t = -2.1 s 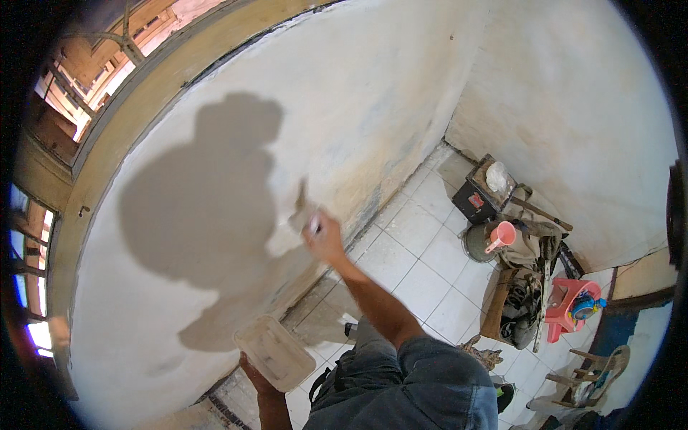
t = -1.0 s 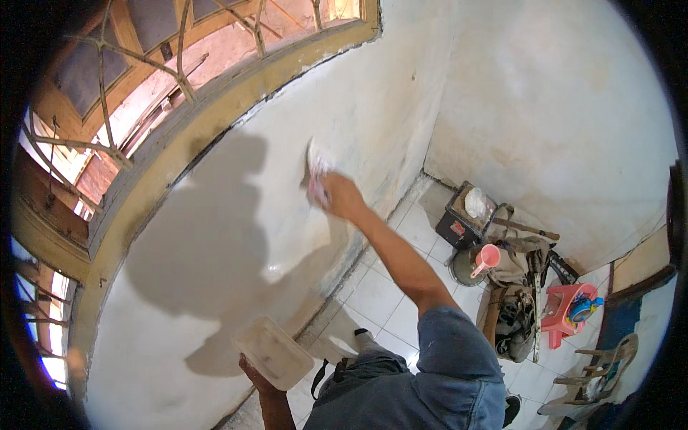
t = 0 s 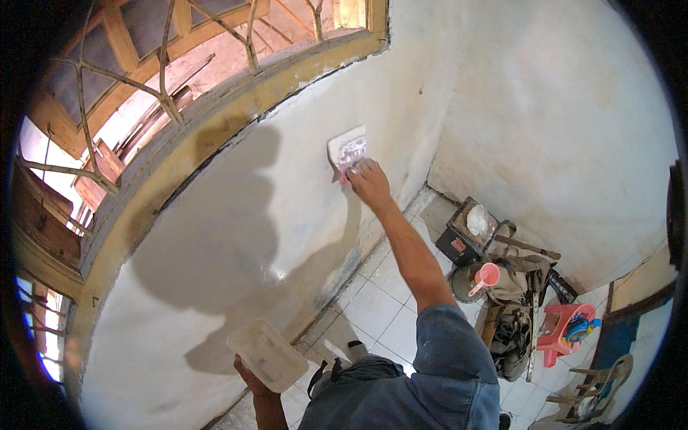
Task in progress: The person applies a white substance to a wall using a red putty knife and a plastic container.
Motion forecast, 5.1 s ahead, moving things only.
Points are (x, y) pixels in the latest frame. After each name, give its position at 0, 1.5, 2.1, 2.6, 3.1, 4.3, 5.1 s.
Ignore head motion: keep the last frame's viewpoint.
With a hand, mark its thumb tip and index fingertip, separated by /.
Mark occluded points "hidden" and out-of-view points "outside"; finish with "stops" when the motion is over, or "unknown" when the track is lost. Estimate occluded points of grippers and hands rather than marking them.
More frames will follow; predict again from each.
red putty knife: (348, 150) (316, 232) (343, 189) (356, 194) (388, 204) (377, 203) (386, 166)
rectangular plastic container: (268, 355) (273, 360) (273, 367) (276, 367) (277, 374) (296, 361) (301, 361)
left hand: (235, 355)/(250, 338) (239, 361)/(254, 345) (241, 364)/(257, 348) (245, 366)/(259, 350) (244, 372)/(257, 357) (270, 355)/(280, 347) (278, 354)/(287, 347)
right hand: (354, 183)/(355, 179) (321, 240)/(325, 238) (342, 200)/(345, 198) (346, 217)/(350, 217) (388, 198)/(383, 202) (376, 216)/(379, 214) (373, 181)/(378, 181)

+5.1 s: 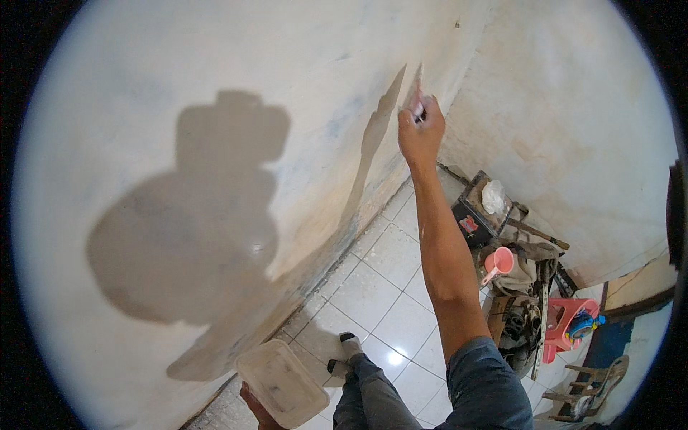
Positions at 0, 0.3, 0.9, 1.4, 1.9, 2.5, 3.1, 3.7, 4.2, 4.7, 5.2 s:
red putty knife: (417, 94) (253, 274) (262, 258) (341, 173) (400, 113) (226, 329) (393, 49) outside outside (446, 25) outside
rectangular plastic container: (282, 384) (282, 386) (258, 405) (252, 415) (239, 429) outside (232, 405) (255, 363) (259, 363) (257, 379) (263, 401)
left hand: (248, 374)/(260, 364) (238, 384)/(255, 362) (216, 400)/(232, 382) (205, 416)/(220, 391) outside/(205, 406) outside/(187, 410) (178, 408)/(196, 377) (195, 381)/(212, 334) (198, 379)/(214, 331) (198, 398)/(214, 347) (210, 422)/(219, 378)
right hand: (396, 114)/(402, 116) (280, 293)/(269, 281) (278, 269)/(279, 258) (327, 198)/(335, 194) (381, 137)/(393, 137) (251, 359)/(245, 345) (386, 107)/(397, 98) (388, 33)/(387, 23) (367, 19)/(361, 9) (454, 34)/(447, 27) outside

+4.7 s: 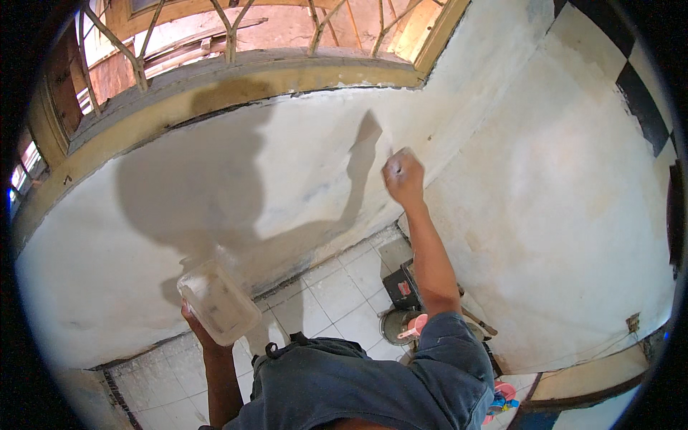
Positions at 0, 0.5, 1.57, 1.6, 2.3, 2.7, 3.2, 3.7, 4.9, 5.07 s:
red putty knife: (391, 156) (379, 113) (396, 120) (396, 117) (278, 236) (334, 240) (343, 250) (337, 280) (320, 254) (318, 253)
rectangular plastic container: (219, 303) (214, 321) (219, 331) (219, 330) (233, 322) (277, 284) (288, 272) (284, 272) (297, 271) (299, 273)
left hand: (183, 300)/(204, 279) (178, 320)/(195, 298) (183, 333)/(199, 310) (183, 331)/(199, 309) (201, 317)/(218, 296) (239, 272)/(267, 255) (244, 259)/(280, 244) (240, 261)/(269, 241) (276, 265)/(295, 244) (278, 266)/(296, 246)
right hand: (394, 162)/(391, 157) (371, 126)/(374, 125) (387, 143)/(389, 145) (388, 137)/(391, 140) (288, 256)/(288, 254) (350, 249)/(348, 237) (350, 270)/(355, 256) (348, 294)/(347, 283) (332, 256)/(342, 247) (331, 255)/(342, 248)

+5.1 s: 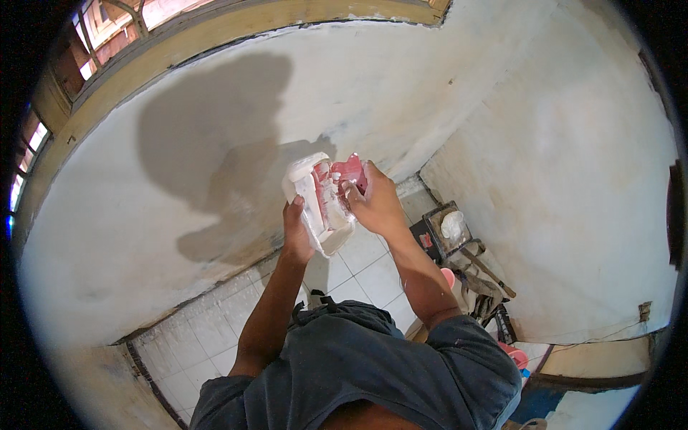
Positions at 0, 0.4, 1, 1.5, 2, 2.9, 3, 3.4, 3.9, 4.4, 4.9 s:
red putty knife: (338, 183) (334, 186) (354, 198) (367, 162) (351, 179) (359, 148) (342, 166) (379, 155) (364, 170) (360, 188) (358, 149)
rectangular plastic container: (318, 205) (321, 207) (294, 221) (267, 252) (251, 261) (249, 261) (247, 263) (247, 267) (236, 278) (239, 281) (241, 283)
left hand: (297, 197)/(316, 180) (302, 192)/(323, 180) (263, 211)/(287, 200) (241, 242)/(257, 229) (222, 254)/(235, 238) (220, 248)/(237, 238) (218, 248)/(234, 239) (218, 253)/(235, 243) (209, 267)/(224, 256) (216, 269)/(225, 260) (220, 268)/(229, 261)
right hand: (351, 185)/(362, 178) (348, 187)/(352, 177) (365, 201)/(364, 192) (363, 168)/(366, 164) (347, 176)/(350, 174) (350, 159)/(353, 159) (343, 172)/(346, 170) (388, 149)/(384, 148) (354, 178)/(358, 176) (357, 186)/(356, 185) (350, 154)/(352, 155)

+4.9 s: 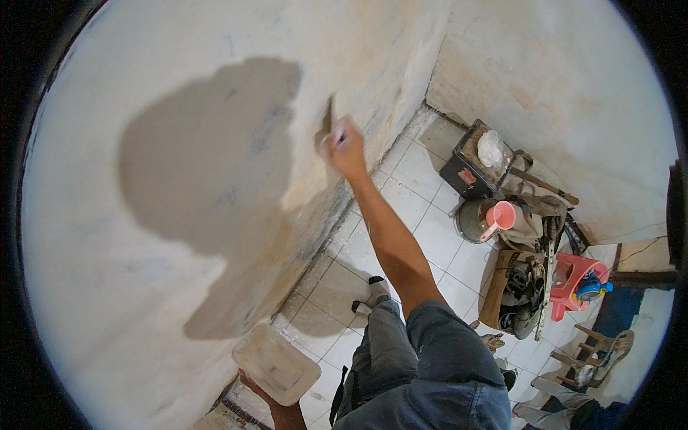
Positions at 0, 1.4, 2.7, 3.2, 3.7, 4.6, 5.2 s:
red putty knife: (338, 121) (313, 185) (320, 189) (331, 182) (363, 103) (358, 185) (336, 199)
rectangular plastic container: (276, 364) (280, 364) (313, 329) (315, 332) (314, 331) stops
left hand: (246, 364)/(253, 346) (245, 369)/(255, 344) (279, 331)/(294, 314) (282, 337)/(293, 318) (281, 334)/(294, 315) (283, 337)/(293, 318) (279, 329)/(292, 315)
right hand: (332, 135)/(335, 133) (322, 192)/(323, 190) (330, 198)/(332, 198) (344, 185)/(345, 179) (362, 101)/(359, 107) (354, 193)/(356, 195) (347, 214)/(348, 211)

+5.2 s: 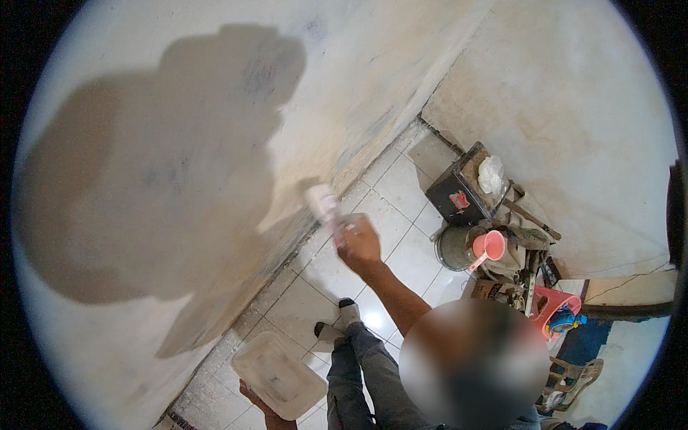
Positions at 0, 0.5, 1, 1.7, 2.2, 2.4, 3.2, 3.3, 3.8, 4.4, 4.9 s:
red putty knife: (326, 209) (315, 187) (357, 137) (289, 227) (352, 141) (310, 225) (341, 162) (322, 195) (334, 169) (344, 212) (352, 188)
right hand: (338, 230)/(340, 226) (316, 208)/(320, 207) (344, 152)/(346, 157) (299, 248)/(296, 240) (340, 169)/(346, 168) (319, 237)/(322, 235) (326, 192)/(331, 185) (316, 215)/(319, 208) (330, 190)/(333, 191) (338, 215)/(339, 219) (341, 202)/(345, 200)

